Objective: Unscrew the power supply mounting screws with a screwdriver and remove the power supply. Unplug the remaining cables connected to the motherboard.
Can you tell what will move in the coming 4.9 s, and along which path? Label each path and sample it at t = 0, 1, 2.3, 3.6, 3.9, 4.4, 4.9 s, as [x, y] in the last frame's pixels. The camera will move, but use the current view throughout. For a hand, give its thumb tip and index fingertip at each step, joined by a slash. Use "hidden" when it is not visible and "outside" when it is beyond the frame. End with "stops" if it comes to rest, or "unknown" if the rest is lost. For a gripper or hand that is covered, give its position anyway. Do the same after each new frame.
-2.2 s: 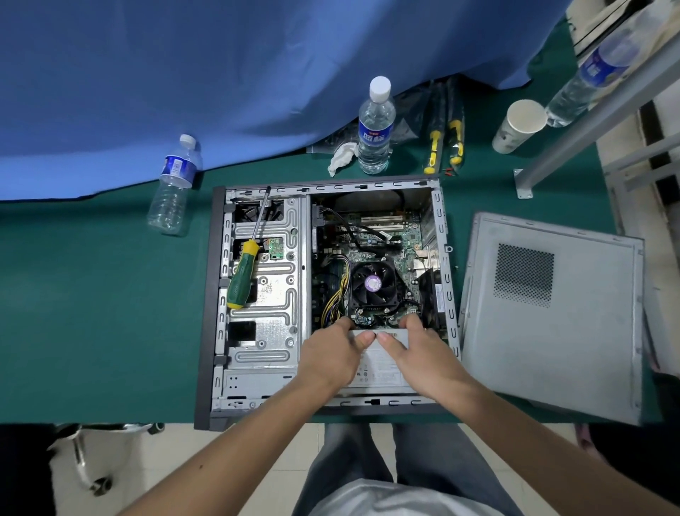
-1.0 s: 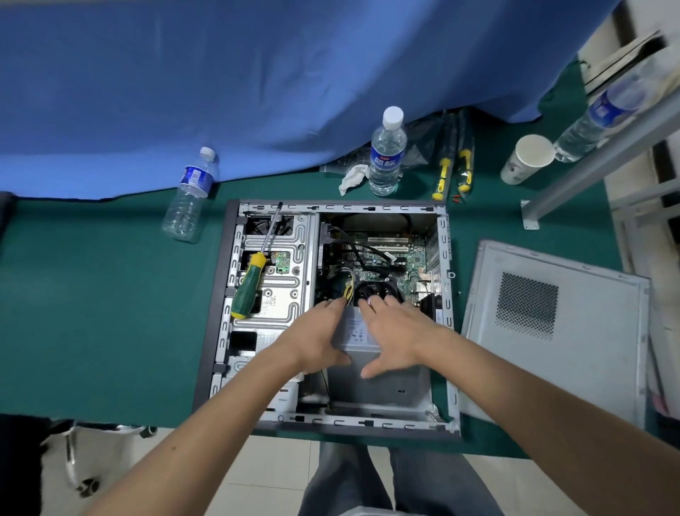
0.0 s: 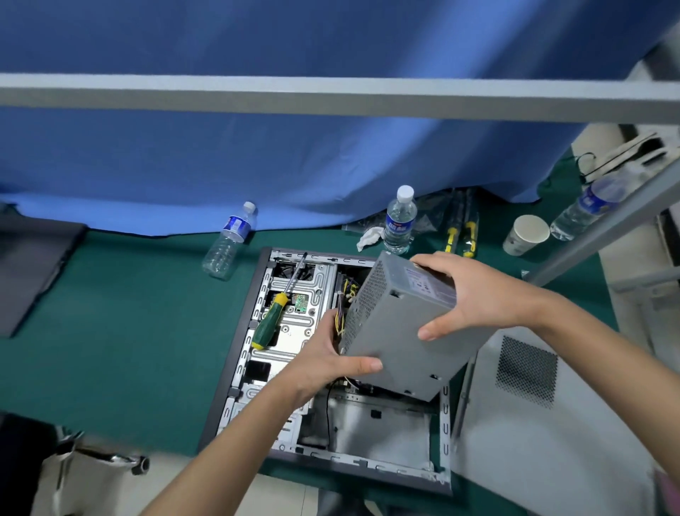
grey metal power supply unit: [412, 328] [377, 298] [467, 273] [543, 337] [542, 332] [550, 330] [550, 330]
left hand: [383, 374]/[353, 312] [392, 341]/[357, 235] [411, 301]/[399, 246] [449, 384]/[456, 302] [447, 384]/[456, 303] [449, 384]/[448, 305] [294, 327]/[281, 292]
right hand: [417, 339]/[404, 259] [392, 342]/[365, 250] [479, 296]/[484, 206] [535, 356]/[535, 293] [526, 352]/[532, 288] [471, 307]/[496, 275] [430, 339]/[442, 305]

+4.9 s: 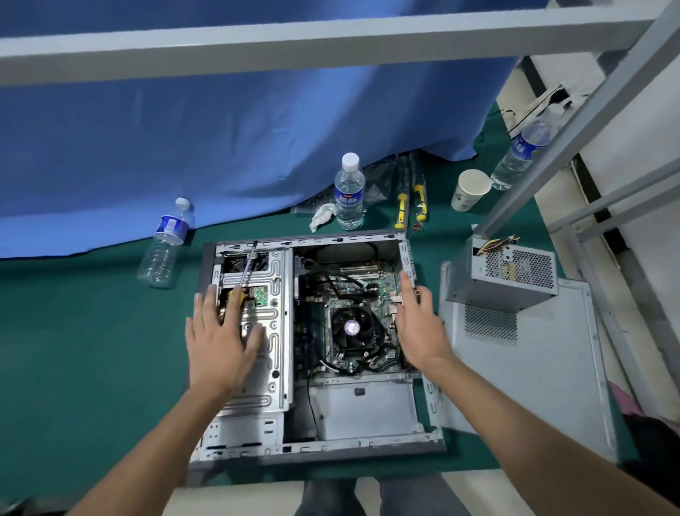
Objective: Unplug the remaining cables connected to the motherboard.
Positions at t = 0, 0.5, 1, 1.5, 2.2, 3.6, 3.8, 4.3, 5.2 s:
black power cable with white label: [356, 364] [356, 364] [356, 364] [356, 364] [363, 347] [344, 370] [366, 305] [352, 286] [367, 292]
left hand: [257, 323]/[235, 288] [262, 329]/[252, 293] [286, 289]/[287, 258] [289, 291]/[289, 263] stops
right hand: [400, 305]/[406, 270] [407, 313]/[415, 282] [406, 312]/[415, 283] [406, 328]/[408, 295] [354, 256]/[360, 267] [356, 362]/[358, 364] [368, 310]/[364, 314] [342, 294]/[359, 296] [372, 293]/[382, 296]

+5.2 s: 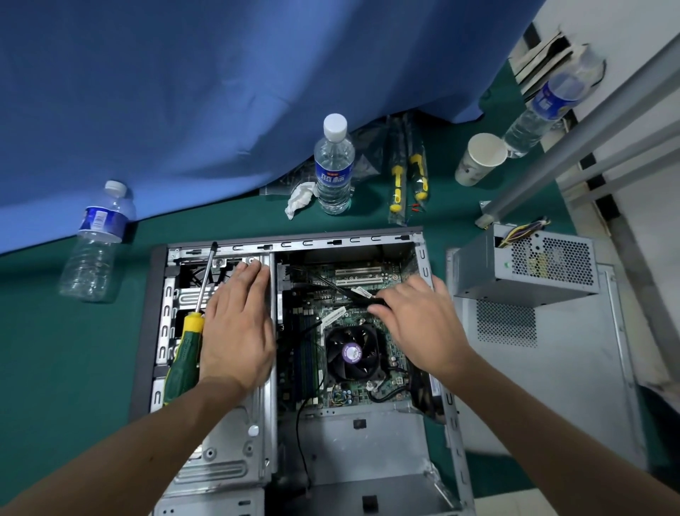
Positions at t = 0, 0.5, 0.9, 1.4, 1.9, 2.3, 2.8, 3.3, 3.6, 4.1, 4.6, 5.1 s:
black power cable with white label: [363, 302] [370, 306] [366, 303] [370, 307] [360, 300] [301, 270] [293, 268] [293, 269] [290, 273] [326, 303] [344, 347] [343, 343]
left hand: [263, 316]/[260, 269] [265, 313]/[260, 268] [264, 308]/[260, 268] [275, 300]/[262, 266] stops
right hand: [371, 303]/[382, 303] [369, 305]/[385, 305] [372, 300]/[385, 301] [379, 306]/[392, 314] [370, 306]/[376, 290] [282, 275]/[283, 264] [276, 263]/[276, 277] [277, 264]/[276, 280] [277, 264]/[274, 278] [315, 282]/[326, 283] [353, 346]/[364, 343] [376, 344]/[367, 350]

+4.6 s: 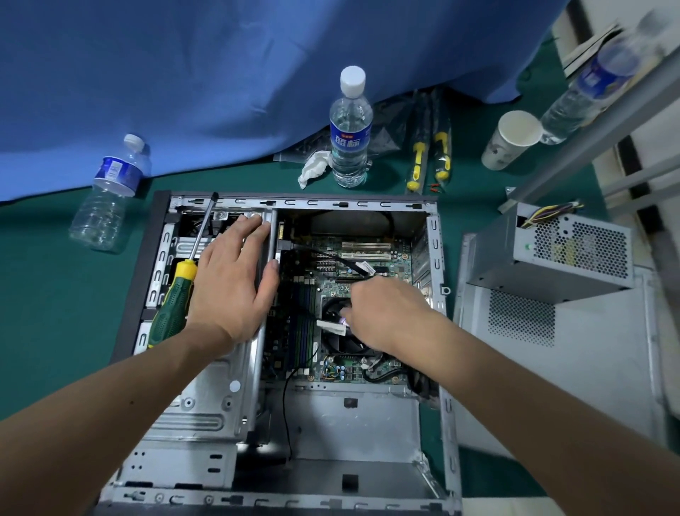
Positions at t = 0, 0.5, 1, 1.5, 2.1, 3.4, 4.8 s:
black power cable with white label: [340, 317] [339, 313] [343, 305] [314, 305] [300, 387] [334, 418] [348, 425]
right hand: [349, 316]/[361, 314] [375, 318]/[364, 321] [373, 313]/[352, 289] [330, 300]/[317, 292] [345, 372]/[323, 380] [290, 345]/[286, 340] [284, 305]/[272, 306]

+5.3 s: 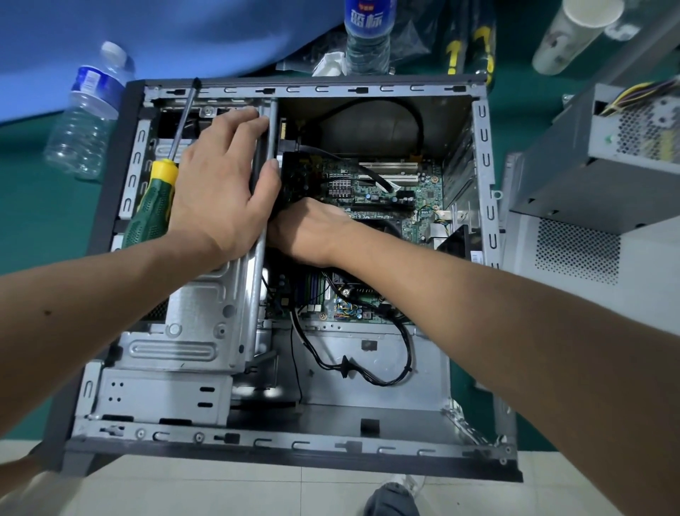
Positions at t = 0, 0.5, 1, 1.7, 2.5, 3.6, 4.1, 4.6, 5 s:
black power cable with white label: [367, 371] [365, 370] [365, 369] [361, 369] [368, 386] [368, 358] [354, 389] [332, 354] [369, 254]
right hand: [270, 233]/[282, 246] [275, 234]/[279, 241] [265, 230]/[278, 242] [269, 236]/[279, 247] [309, 257]/[303, 264] [321, 242]/[282, 233] [313, 282]/[302, 275] [321, 243]/[307, 230] [414, 128]/[414, 120]

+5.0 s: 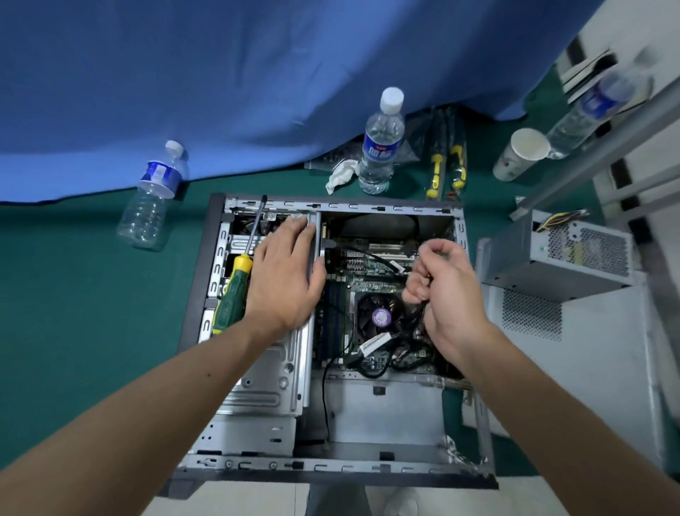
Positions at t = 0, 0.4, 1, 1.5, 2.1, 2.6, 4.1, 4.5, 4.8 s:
black power cable with white label: [398, 332] [422, 276] [455, 253] [457, 212] [485, 189] [484, 212] stops
left hand: [318, 256]/[308, 226] [337, 235]/[329, 215] [429, 266]/[435, 278] [447, 217]/[441, 178] [328, 264]/[327, 192] [334, 237]/[325, 199] [327, 253]/[326, 243] [332, 250]/[328, 244] [333, 251]/[329, 241]
right hand: [422, 248]/[423, 244] [455, 221]/[448, 202] [529, 213]/[516, 218] [503, 200]/[510, 225] [500, 190]/[494, 208] [438, 233]/[469, 202] [447, 245]/[468, 204] stops

